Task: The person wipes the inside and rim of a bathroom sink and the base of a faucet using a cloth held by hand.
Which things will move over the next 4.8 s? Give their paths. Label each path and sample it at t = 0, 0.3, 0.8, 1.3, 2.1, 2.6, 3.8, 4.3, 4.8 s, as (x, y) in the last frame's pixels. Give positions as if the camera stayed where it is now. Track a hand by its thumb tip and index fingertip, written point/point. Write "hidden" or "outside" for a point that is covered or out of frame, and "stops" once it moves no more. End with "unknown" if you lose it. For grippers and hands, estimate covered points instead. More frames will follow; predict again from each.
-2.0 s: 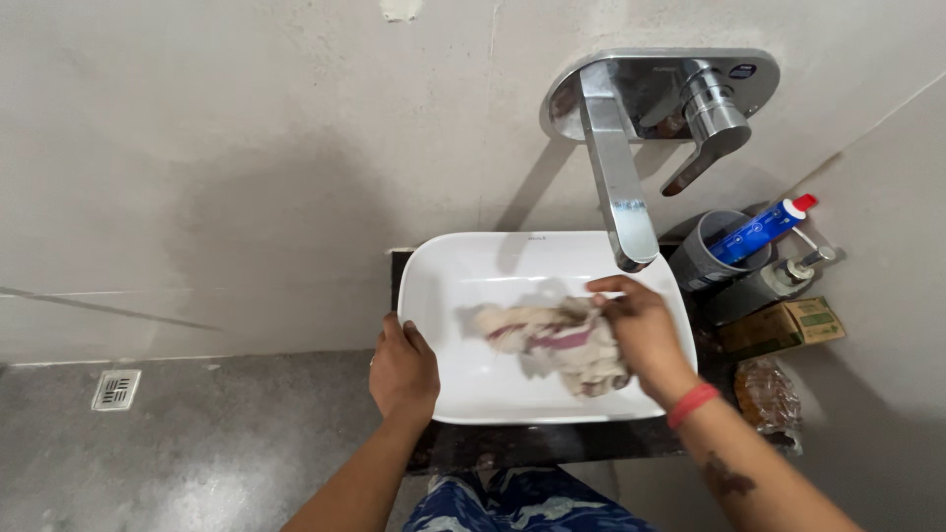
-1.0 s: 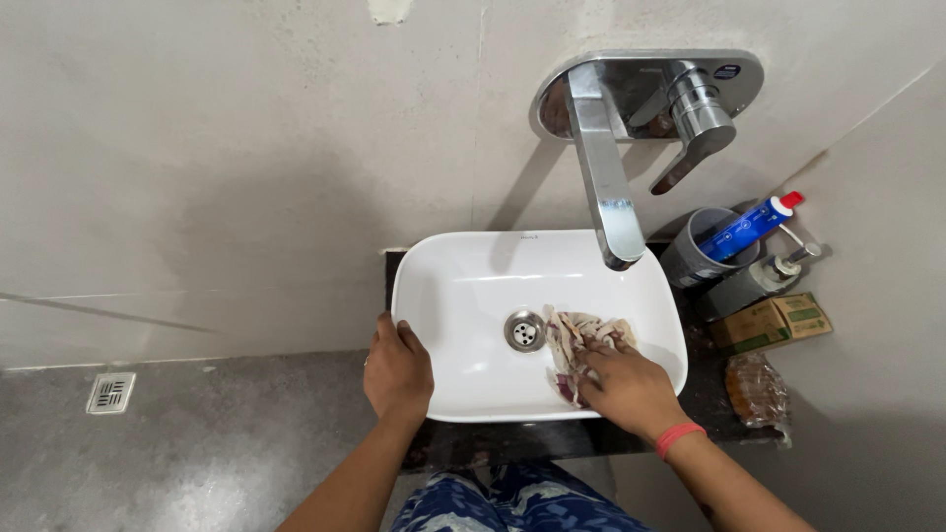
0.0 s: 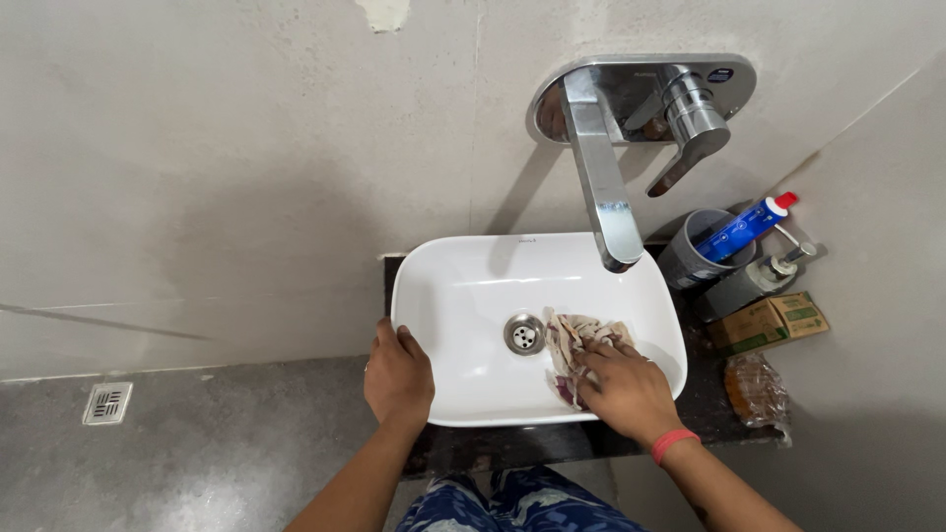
beige cloth with purple stripes: (582, 347) (581, 349) (582, 349) (581, 349) (577, 349) (472, 370) (484, 298) (484, 369) (535, 369)
right hand: (581, 383)/(579, 355) (582, 383)/(580, 357) (580, 382)/(581, 359) (582, 380)/(580, 357) (582, 379)/(580, 360) (464, 397)/(471, 383) (487, 336)/(478, 316) (519, 398)/(498, 388) (547, 393)/(532, 375)

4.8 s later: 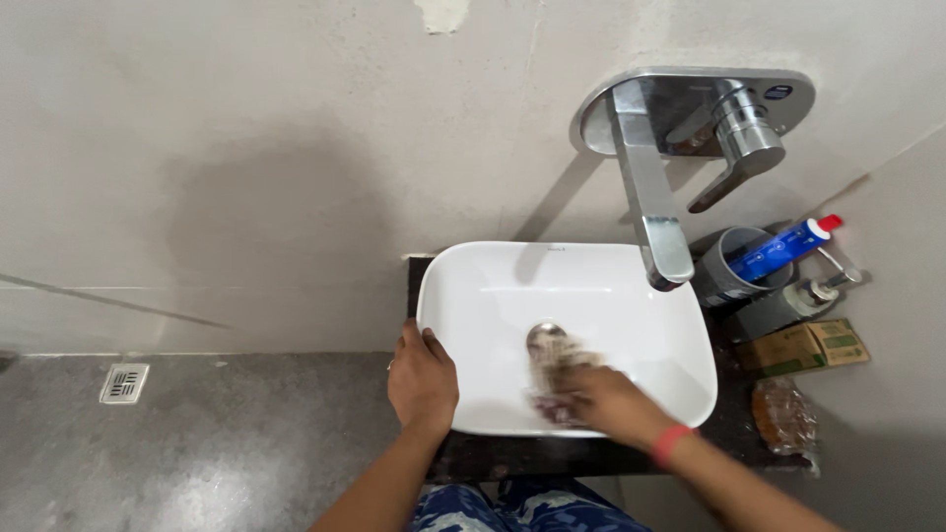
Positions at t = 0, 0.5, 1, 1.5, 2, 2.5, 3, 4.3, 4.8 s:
beige cloth with purple stripes: (559, 378) (515, 388) (524, 376) (613, 391) (468, 383) (636, 382) (536, 372) (583, 388) (604, 355)
left hand: (429, 332)/(414, 325) (428, 331)/(414, 325) (429, 332)/(415, 326) (428, 333)/(414, 328) (427, 330)/(414, 326) (429, 331)/(415, 326) (430, 329)/(417, 324) (422, 323)/(410, 322) (529, 321)/(486, 290)
right hand: (570, 403)/(556, 384) (543, 419)/(530, 408) (510, 415)/(508, 400) (613, 447)/(599, 415) (473, 440)/(466, 414) (642, 441)/(631, 410) (514, 427)/(520, 400) (596, 389)/(584, 384) (648, 325)/(608, 331)

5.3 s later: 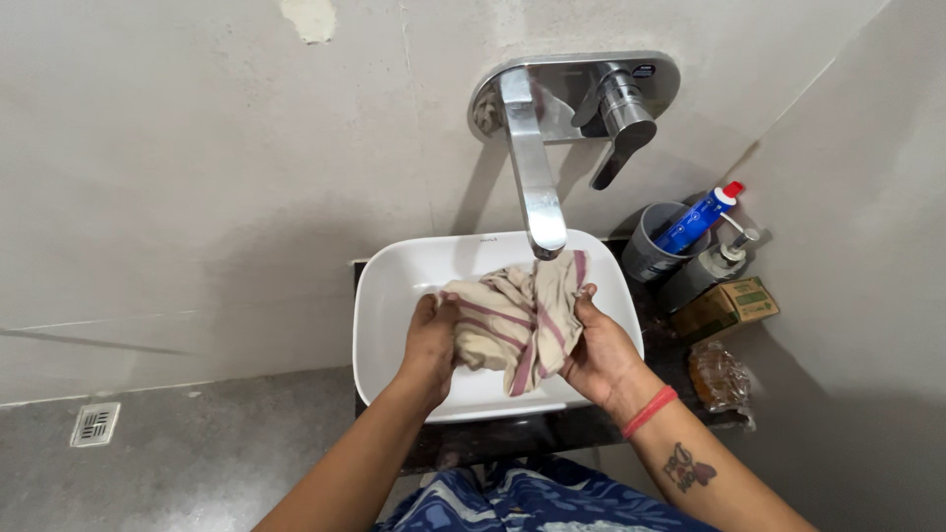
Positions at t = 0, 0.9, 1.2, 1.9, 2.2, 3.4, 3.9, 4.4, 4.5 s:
beige cloth with purple stripes: (514, 322) (477, 306) (503, 325) (521, 320) (506, 338) (352, 344) (354, 310) (411, 255) (428, 253)
left hand: (453, 297)/(460, 302) (467, 284)/(502, 303) (470, 280)/(514, 301) (518, 298)/(509, 300) (501, 296)/(505, 320) (408, 341)/(385, 325) (379, 324)/(371, 267) (396, 274)/(400, 236) (409, 258)/(423, 235)
right hand: (582, 293)/(552, 291) (495, 361)/(479, 332) (521, 320)/(522, 314) (525, 325)/(513, 327) (517, 311)/(526, 313) (527, 375)/(526, 365) stops

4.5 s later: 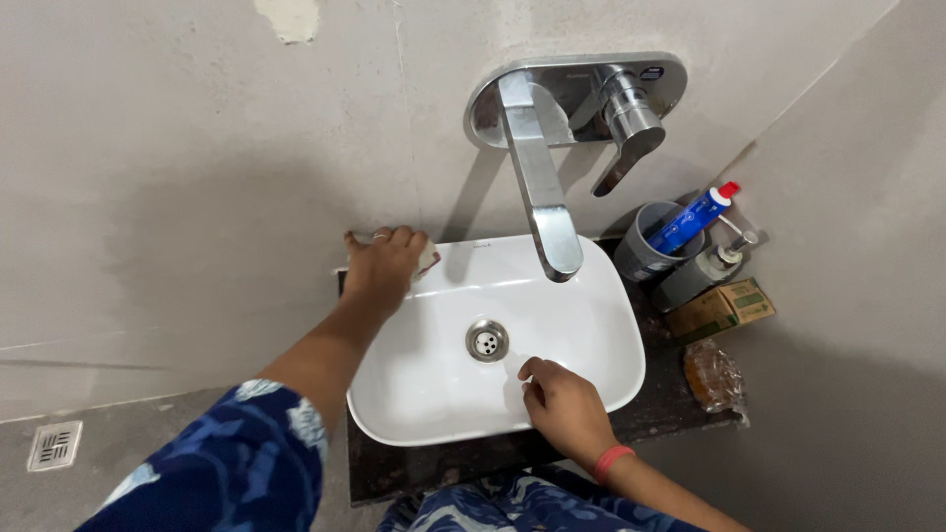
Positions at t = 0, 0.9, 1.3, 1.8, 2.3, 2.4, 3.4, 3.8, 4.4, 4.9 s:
beige cloth with purple stripes: (421, 259) (437, 258) (389, 268) (369, 357) (411, 425) (422, 429) (483, 399) (526, 391) (422, 319) (551, 309)
left hand: (402, 265)/(415, 241) (425, 281)/(420, 242) (395, 296)/(364, 264) (394, 390)/(352, 379) (423, 392)/(406, 448) (425, 380)/(410, 446) (360, 343)/(353, 349) (364, 345)/(356, 352) stops
right hand: (532, 390)/(526, 378) (532, 393)/(535, 398) (532, 393)/(535, 398) (534, 396)/(537, 399) (446, 447)/(399, 387) (441, 442)/(401, 379) (508, 420)/(507, 409) (535, 422)/(534, 410) (443, 351)/(429, 346) (577, 321)/(567, 311)

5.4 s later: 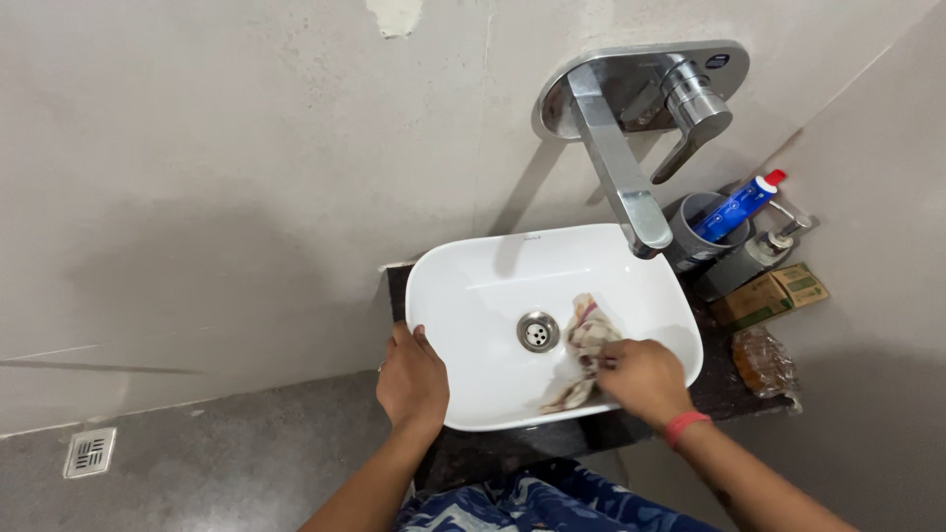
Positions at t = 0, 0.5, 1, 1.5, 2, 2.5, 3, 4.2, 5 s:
beige cloth with purple stripes: (587, 347) (506, 368) (608, 309) (495, 243) (573, 256) (645, 288) (643, 328) (631, 352) (588, 369)
right hand: (602, 375)/(600, 359) (517, 410)/(516, 386) (629, 303)/(612, 280) (517, 255)/(494, 238) (598, 236)/(594, 223) (663, 325)/(667, 279) (660, 324)/(664, 306) (629, 388)/(647, 379) (590, 391)/(604, 381)

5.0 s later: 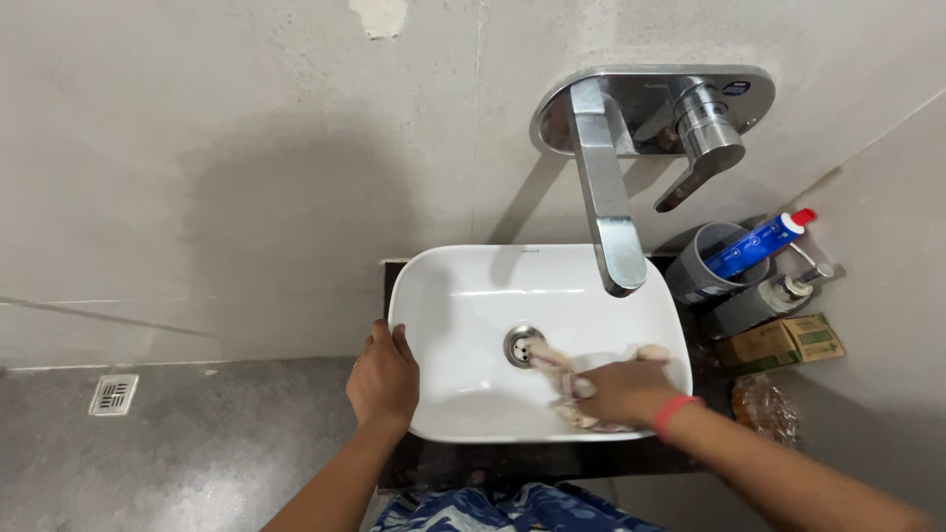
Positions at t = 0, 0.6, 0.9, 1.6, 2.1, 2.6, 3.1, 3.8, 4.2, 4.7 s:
beige cloth with purple stripes: (573, 387) (446, 369) (575, 395) (472, 398) (530, 393) (508, 399) (538, 385) (601, 391) (454, 374) (618, 357)
right hand: (571, 411)/(590, 402) (425, 427)/(428, 382) (584, 448)/(569, 390) (498, 459)/(470, 422) (532, 453)/(533, 409) (522, 449)/(513, 409) (521, 453)/(513, 409) (610, 446)/(605, 413) (420, 440)/(417, 408) (628, 412)/(631, 400)

